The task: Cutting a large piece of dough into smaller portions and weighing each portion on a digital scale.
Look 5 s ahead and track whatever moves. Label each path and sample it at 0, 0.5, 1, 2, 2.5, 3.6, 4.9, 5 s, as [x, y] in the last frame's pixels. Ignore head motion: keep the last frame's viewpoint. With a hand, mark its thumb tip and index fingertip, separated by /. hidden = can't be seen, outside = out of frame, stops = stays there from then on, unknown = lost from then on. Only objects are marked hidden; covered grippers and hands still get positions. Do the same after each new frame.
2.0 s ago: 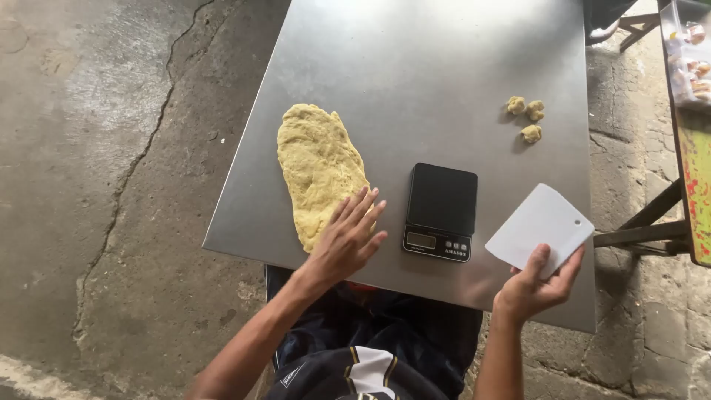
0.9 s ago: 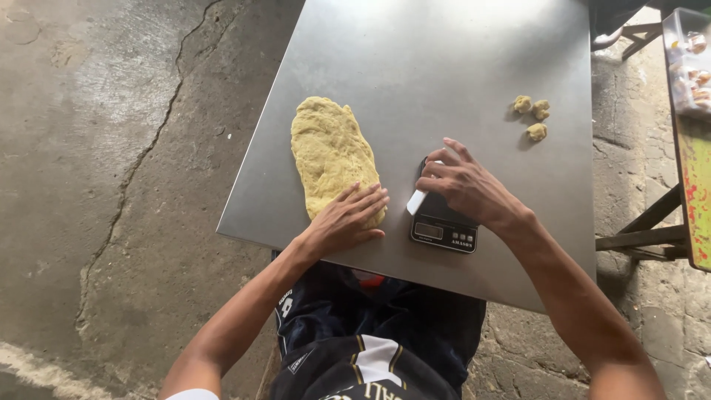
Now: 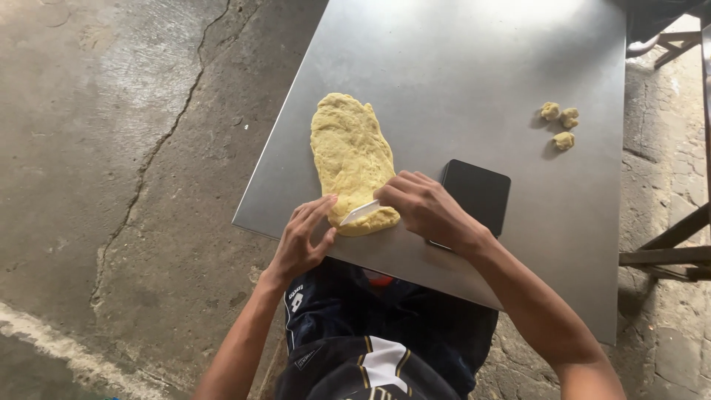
white plastic dough scraper: [363, 211] [351, 215] [348, 214] [335, 219] [331, 219] [366, 194] [356, 212] [355, 214]
left hand: [336, 228]/[339, 199] [343, 233]/[344, 207] [336, 222]/[338, 218] [321, 224]/[327, 220] [303, 213]/[324, 204] [324, 234]/[333, 224] [316, 220]/[327, 212] [314, 217]/[327, 210]
right hand: [385, 198]/[384, 206] [372, 208]/[372, 210] [373, 213]/[366, 211] [363, 221]/[354, 219] [357, 218]/[350, 217] [387, 193]/[380, 191] [387, 216]/[371, 211] [390, 217]/[373, 212]

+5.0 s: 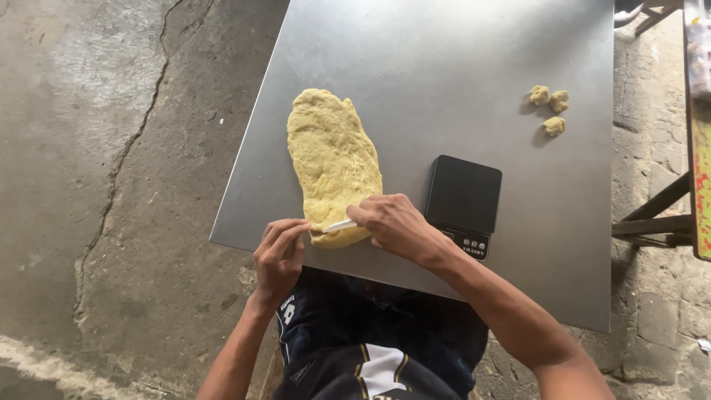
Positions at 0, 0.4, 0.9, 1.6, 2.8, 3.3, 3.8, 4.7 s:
white plastic dough scraper: [342, 224] [340, 226] [332, 231] [365, 220] [477, 282] [427, 284] [420, 283] [427, 270]
strip of yellow dough: hidden hidden hidden [352, 244] hidden [367, 244] [364, 244] [370, 245]
left hand: [298, 233]/[311, 225] [295, 233]/[306, 227] [286, 236]/[298, 230] [322, 252]/[333, 244] [359, 240]/[370, 239] [382, 260]/[389, 231] [361, 255]/[373, 235] [399, 253]/[402, 239]
right hand: [380, 224]/[361, 222] [376, 227]/[358, 222] [361, 230]/[353, 229] [394, 223]/[382, 220] [476, 289]/[477, 282] [434, 289]/[443, 258] [426, 285]/[435, 254] [432, 270]/[446, 235]

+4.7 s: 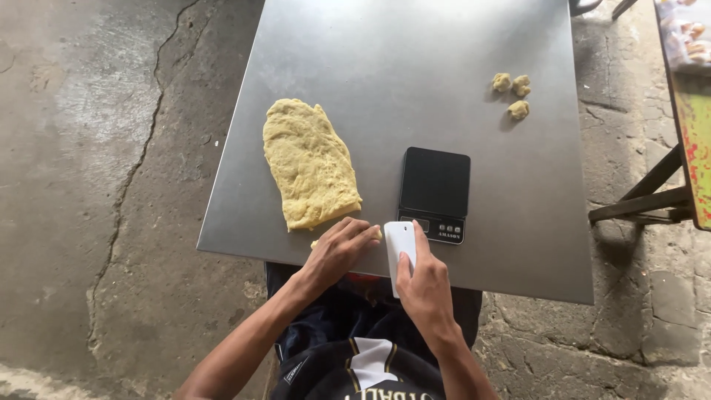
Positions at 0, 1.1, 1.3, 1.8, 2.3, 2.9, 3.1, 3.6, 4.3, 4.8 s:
white plastic dough scraper: [400, 254] [384, 240] [383, 245] [366, 236] [362, 231] [358, 229] [356, 229] [426, 228] [523, 193] [520, 191]
small yellow dough lump: hidden hidden hidden hidden hidden [370, 230] [370, 230] [367, 231] [374, 213] [353, 214]
left hand: [375, 242]/[376, 228] [367, 243]/[371, 231] [366, 243]/[367, 233] [360, 241]/[360, 234] [356, 240]/[357, 236] [357, 237]/[357, 232] [357, 238]/[358, 229] [360, 236]/[361, 223] [363, 224]/[373, 202] [346, 202]/[369, 203]
right hand: [404, 254]/[416, 220] [386, 246]/[391, 214] [390, 253]/[403, 213] [376, 248]/[378, 205] [374, 248]/[373, 204] [368, 256]/[357, 218] [371, 263]/[360, 222] [432, 237]/[462, 194] [527, 197]/[574, 186] [521, 193]/[565, 177]

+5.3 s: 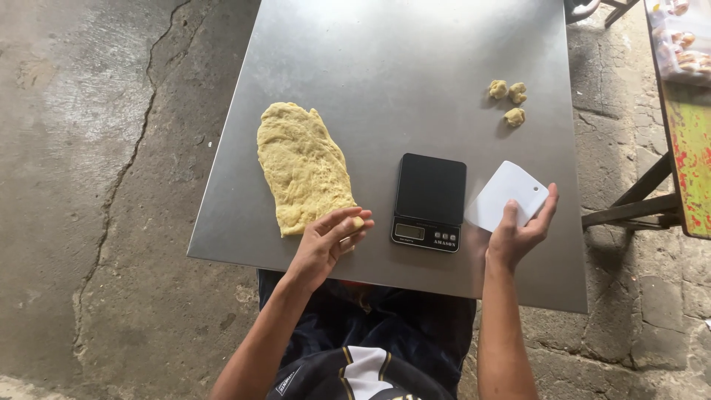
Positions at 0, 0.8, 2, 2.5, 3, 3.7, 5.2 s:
white plastic dough scraper: [511, 199] [506, 198] [507, 197] [506, 197] [504, 196] [505, 199] [415, 267]
strip of yellow dough: hidden hidden [314, 251] [314, 251] [314, 251] [314, 251] [351, 248]
small yellow dough lump: [354, 223] [356, 221] [436, 172] [444, 175] [438, 181] [431, 188] [431, 188]
left hand: [352, 219]/[361, 208] [363, 203]/[373, 195] [463, 164]/[453, 187] [464, 185]/[466, 180] [454, 177]/[462, 174] [371, 212]/[364, 218] [370, 253]/[368, 248]
right hand: [515, 202]/[556, 185] [512, 202]/[551, 184] [507, 200]/[547, 182] [506, 200]/[547, 182] [507, 200]/[546, 180] [506, 200]/[544, 182] [420, 267]/[442, 225]

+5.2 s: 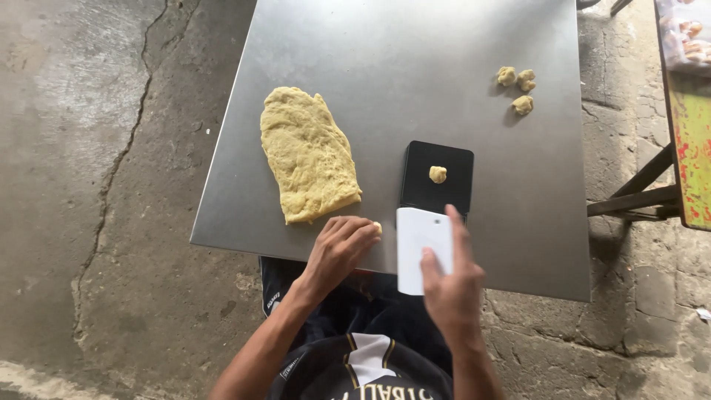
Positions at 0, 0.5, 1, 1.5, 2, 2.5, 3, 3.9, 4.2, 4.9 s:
white plastic dough scraper: [424, 250] [391, 232] [376, 218] [369, 212] [372, 217] [368, 206] [371, 231] [514, 207] stops
tiny yellow dough scrap: hidden hidden hidden hidden hidden hidden hidden [382, 228] [410, 181] [445, 167]
left hand: [377, 236]/[376, 232] [376, 233]/[375, 225] [372, 229]/[371, 225] [369, 230]/[370, 221] [370, 232]/[368, 222] [365, 229]/[368, 222] [363, 229]/[364, 219] [387, 233]/[387, 219] [411, 186]/[421, 174] [434, 176]/[448, 166]
right hand: [429, 250]/[453, 209] [397, 239]/[405, 197] [387, 234]/[385, 192] [379, 231]/[376, 190] [384, 246]/[378, 205] [377, 227]/[373, 189] [383, 249]/[379, 208] [517, 210]/[568, 190] [518, 217]/[564, 208] [515, 213]/[558, 197]

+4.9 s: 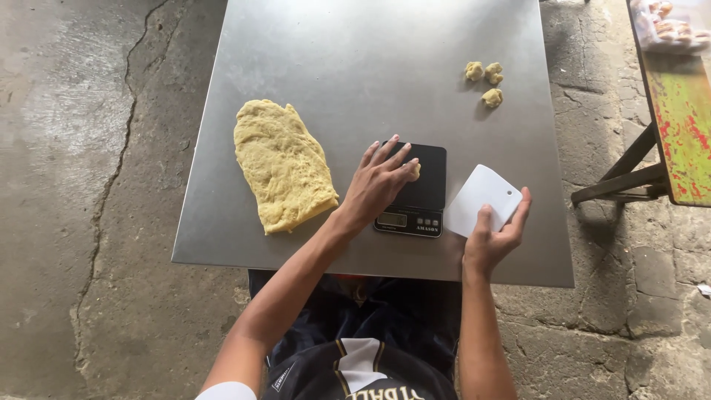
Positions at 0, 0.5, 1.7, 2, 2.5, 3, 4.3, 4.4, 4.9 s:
white plastic dough scraper: [484, 203] [483, 203] [489, 202] [490, 203] [492, 206] [491, 206] [442, 224] [396, 233] [336, 227]
left hand: [406, 176]/[418, 165] [428, 193]/[429, 149] [375, 200]/[376, 177] [373, 202]/[374, 181] [340, 249]/[339, 231] [343, 240]/[341, 226] [329, 248]/[330, 232] [329, 248]/[329, 232] [326, 252]/[320, 224]
right hand: [486, 206]/[525, 188] [485, 207]/[524, 189] [488, 208]/[528, 202] [489, 209]/[530, 202] [495, 210]/[535, 206] [492, 210]/[533, 204] [452, 231]/[492, 213] [402, 240]/[431, 216] [341, 220]/[340, 195]

